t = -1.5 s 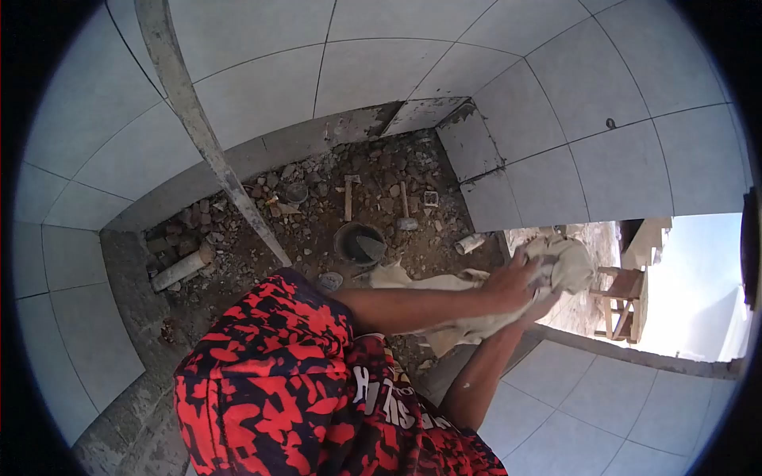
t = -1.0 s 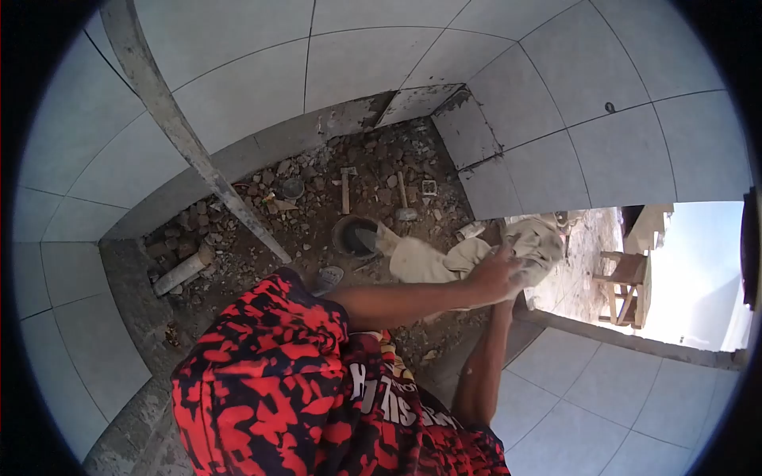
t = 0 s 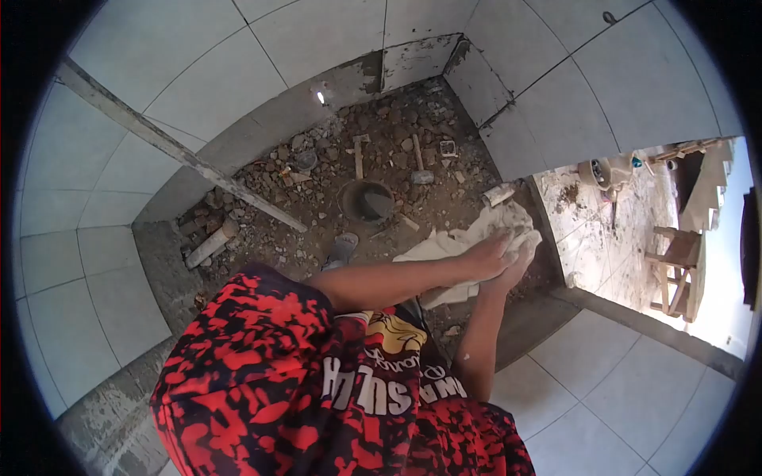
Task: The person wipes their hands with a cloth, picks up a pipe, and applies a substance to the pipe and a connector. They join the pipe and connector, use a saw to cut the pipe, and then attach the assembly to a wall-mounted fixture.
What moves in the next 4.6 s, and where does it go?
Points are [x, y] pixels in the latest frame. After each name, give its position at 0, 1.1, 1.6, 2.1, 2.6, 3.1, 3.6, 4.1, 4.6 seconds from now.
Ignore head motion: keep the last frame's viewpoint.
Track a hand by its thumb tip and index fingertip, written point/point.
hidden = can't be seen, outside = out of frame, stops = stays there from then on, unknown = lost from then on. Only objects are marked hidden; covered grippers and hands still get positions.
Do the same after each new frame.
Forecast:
beige cloth rag: [479, 242] [578, 311] [607, 296] [624, 263] [639, 257] [623, 252] [616, 242] [620, 213] [620, 213]
left hand: [513, 253]/[507, 228] [591, 315]/[592, 306] [629, 285]/[630, 284] [641, 256]/[646, 254] [643, 246]/[644, 243] [573, 197]/[561, 195] [621, 165]/[614, 163] [620, 126]/[612, 128] [634, 137]/[629, 140]
right hand: [529, 242]/[525, 227] [607, 325]/[606, 320] [632, 309]/[632, 297] [644, 273]/[642, 262] [670, 269]/[666, 263] [648, 251]/[646, 249] [637, 245]/[636, 241] [661, 207]/[656, 207] [663, 208]/[658, 207]

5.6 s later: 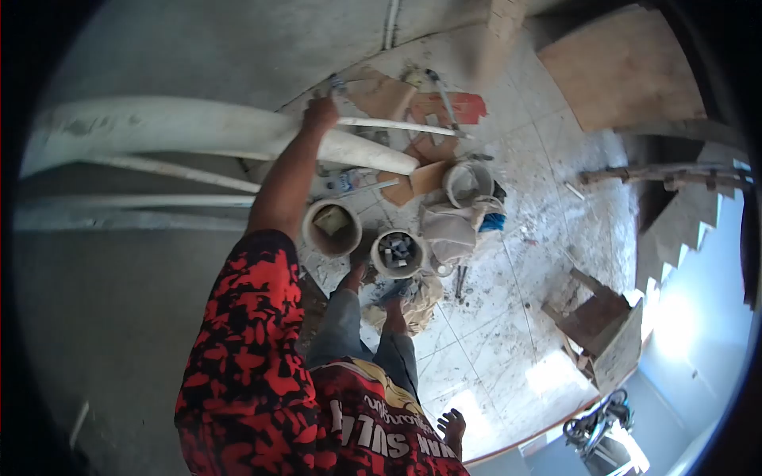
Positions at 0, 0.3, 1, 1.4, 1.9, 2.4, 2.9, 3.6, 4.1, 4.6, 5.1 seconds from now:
white PVC pipe assembly with grey fittings: [387, 124] [393, 125] [442, 107] [473, 98] [502, 84] [513, 96] [553, 253] [516, 321] [530, 330] [454, 340] [355, 378]
left hand: [333, 112]/[326, 96] [328, 105]/[328, 96] [443, 70]/[446, 48] [496, 47]/[479, 28] outside outside [646, 191]/[619, 183] [583, 459]/[579, 450] [480, 470]/[472, 460] [299, 460]/[314, 456] [260, 455]/[265, 451]
right hand: [448, 414]/[452, 409] [446, 412]/[449, 407] [453, 394]/[456, 387] [438, 403]/[441, 396] [444, 389]/[447, 381] [456, 371]/[461, 363] [545, 360]/[551, 358] [560, 369]/[557, 375] [625, 343]/[625, 348] [610, 324]/[615, 328] [472, 367]/[487, 360]

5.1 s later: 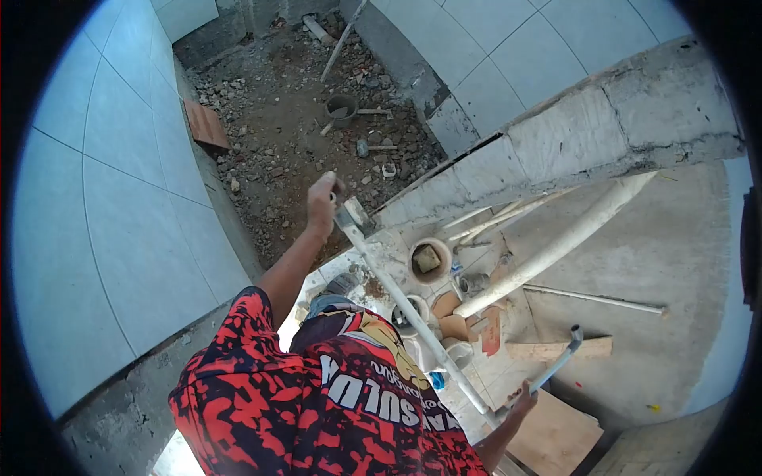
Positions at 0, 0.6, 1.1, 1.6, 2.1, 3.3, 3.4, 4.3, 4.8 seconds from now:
white PVC pipe assembly with grey fittings: [411, 312] [370, 294] [360, 288] [368, 296] [361, 293] [383, 303] [383, 303] [372, 298] [376, 305]
left hand: [333, 177]/[344, 191] [256, 191]/[260, 194] [241, 184]/[245, 185] [231, 183]/[237, 189] [218, 188]/[225, 192] [454, 262]/[459, 247] [440, 275]/[442, 255] [450, 296]/[438, 280] [452, 281]/[437, 271]
right hand: [526, 382]/[526, 387] [508, 347]/[511, 351] [497, 336]/[499, 338] [488, 329]/[491, 332] [480, 329]/[478, 334] [418, 309]/[427, 306] [416, 309]/[426, 305] [414, 309]/[424, 301] [414, 321]/[425, 316]

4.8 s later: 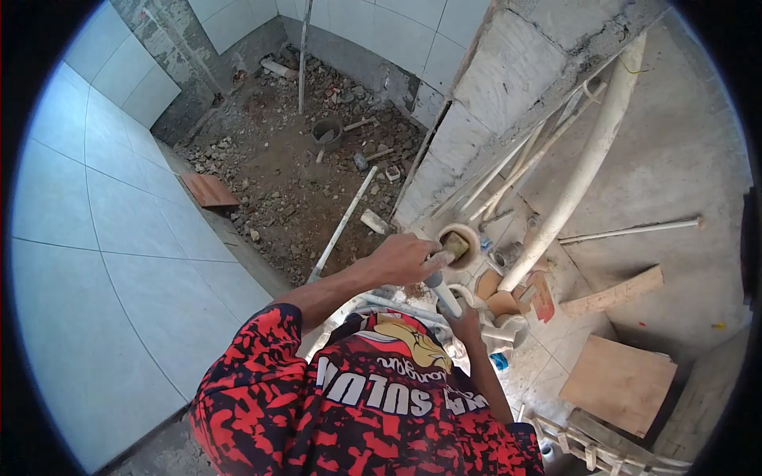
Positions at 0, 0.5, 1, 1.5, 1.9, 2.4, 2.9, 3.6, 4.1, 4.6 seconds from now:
white PVC pipe assembly with grey fittings: [393, 305] [387, 303] [385, 305] [389, 304] [394, 300] [437, 297] [417, 290] [412, 286] [393, 290] [402, 285]
left hand: [447, 260]/[434, 255] [444, 252]/[437, 269] [426, 236]/[423, 227] [425, 232]/[424, 252] [441, 290]/[457, 269] [431, 221]/[422, 234] [431, 218]/[420, 230] [439, 224]/[429, 235] [440, 242]/[428, 253] [434, 219]/[423, 230]
right hand: [440, 309]/[451, 302] [438, 312]/[447, 308] [433, 308]/[441, 304] [436, 313]/[445, 306] [435, 307]/[444, 297] [503, 306]/[512, 288] [491, 307]/[492, 304] [436, 294]/[448, 282] [421, 301]/[432, 293] [474, 306]/[480, 294]

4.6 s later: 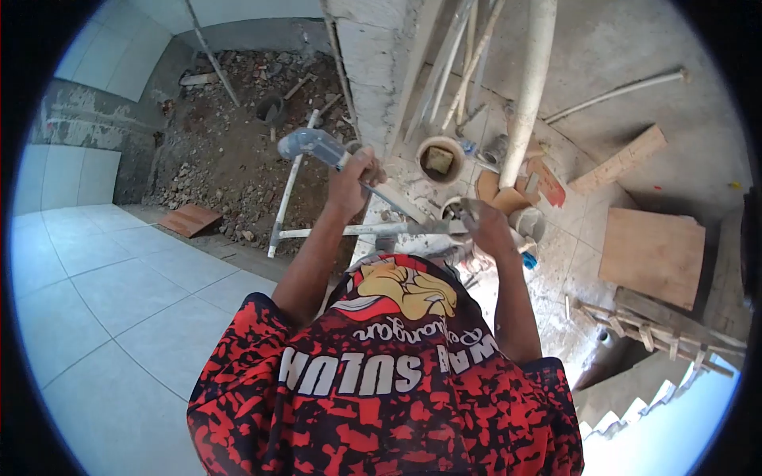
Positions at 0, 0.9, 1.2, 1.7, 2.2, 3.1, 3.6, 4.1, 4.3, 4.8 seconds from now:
white PVC pipe assembly with grey fittings: [371, 230] [377, 233] [389, 226] [393, 222] [375, 226] [329, 205] [230, 160] [227, 118] [243, 103] [225, 81]
left hand: [369, 149]/[363, 165] [387, 160]/[380, 173] [379, 169]/[376, 175] [406, 241]/[391, 234] [381, 196]/[375, 172] [261, 117]/[258, 103] [193, 118]/[196, 108] [199, 93]/[202, 86] [210, 83]/[215, 78] [198, 58]/[202, 49]
right hand: [462, 221]/[466, 205] [418, 235]/[426, 219] [412, 237]/[424, 226] [416, 236]/[418, 229] [417, 230]/[427, 217] [365, 199]/[373, 189] [273, 163]/[282, 154] [274, 123]/[277, 113] [289, 114]/[292, 106] [270, 84]/[277, 76]

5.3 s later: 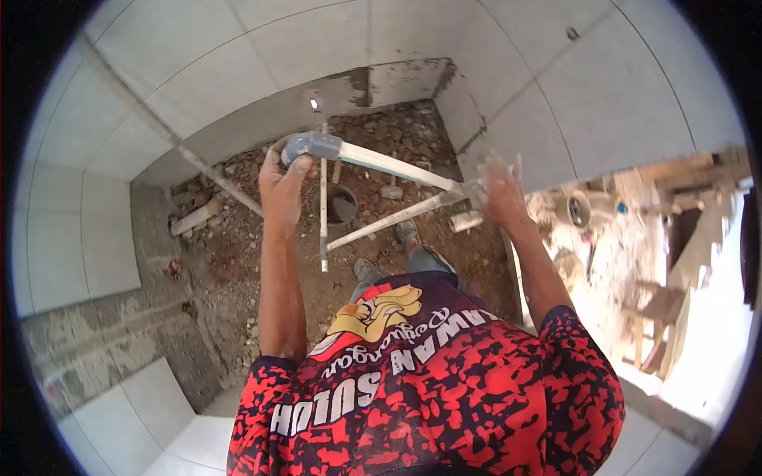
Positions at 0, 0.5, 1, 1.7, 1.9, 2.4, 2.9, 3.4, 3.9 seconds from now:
white PVC pipe assembly with grey fittings: [391, 219] [478, 250] [477, 250] [450, 250] [455, 240] [487, 218] [542, 217] [590, 209] [624, 206]
left hand: [306, 157]/[299, 140] [352, 185]/[344, 160] [342, 214]/[337, 166] [424, 240]/[411, 226] [444, 234]/[428, 224] [483, 207]/[466, 209] [544, 215]/[529, 215] [596, 204]/[582, 201] [629, 201]/[622, 203]
right hand: [478, 188]/[483, 165] [517, 210]/[512, 213] [492, 218]/[491, 219] [478, 226]/[476, 236] [507, 238]/[504, 232] [586, 333]/[584, 333] [596, 320]/[593, 319] [641, 314]/[637, 315] [641, 330]/[637, 331]

